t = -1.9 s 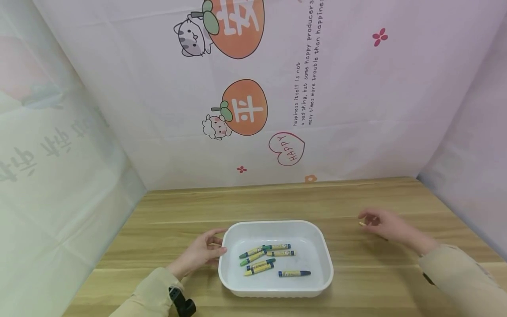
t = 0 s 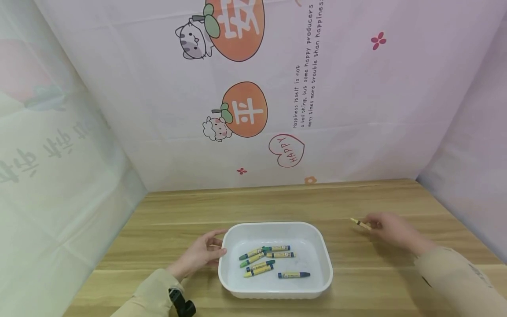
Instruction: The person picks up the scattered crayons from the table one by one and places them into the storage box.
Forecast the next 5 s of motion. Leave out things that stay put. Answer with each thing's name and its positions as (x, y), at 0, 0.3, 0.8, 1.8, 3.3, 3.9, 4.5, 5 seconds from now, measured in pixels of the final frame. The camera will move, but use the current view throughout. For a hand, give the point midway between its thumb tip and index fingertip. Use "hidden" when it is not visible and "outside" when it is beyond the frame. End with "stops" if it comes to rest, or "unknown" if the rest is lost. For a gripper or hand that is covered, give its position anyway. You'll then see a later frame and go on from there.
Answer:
pale yellow crayon: (364, 225) (349, 218) (316, 217) (280, 258) (289, 266) stops
right hand: (370, 229) (357, 223) (325, 221) (294, 260) (371, 224) (393, 232) (396, 237) (396, 239)

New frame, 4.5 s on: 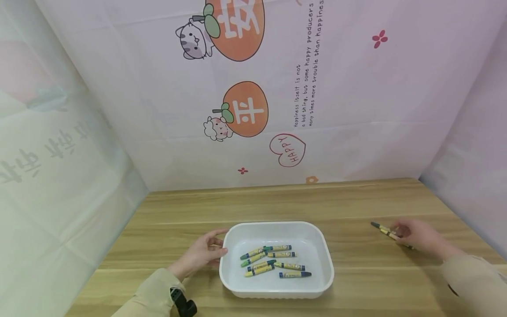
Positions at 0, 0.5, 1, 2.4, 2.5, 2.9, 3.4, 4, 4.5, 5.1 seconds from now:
yellow crayon: (400, 240) (394, 238) (381, 232) (288, 248) (286, 250) (283, 255) (292, 258) stops
right hand: (399, 237) (398, 239) (386, 233) (297, 248) (296, 250) (294, 255) (296, 247) (320, 230) (354, 224) (385, 222)

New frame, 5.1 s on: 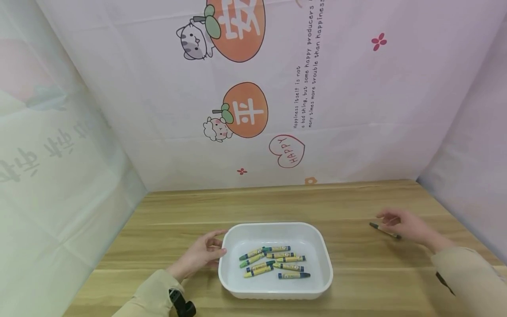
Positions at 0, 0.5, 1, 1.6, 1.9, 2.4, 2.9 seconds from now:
dark blue crayon: (385, 231) (385, 230) (383, 230) (354, 215) (330, 212) (282, 222) (263, 236)
right hand: (384, 223) (388, 227) (386, 231) (356, 215) (334, 211) (287, 222) (266, 236)

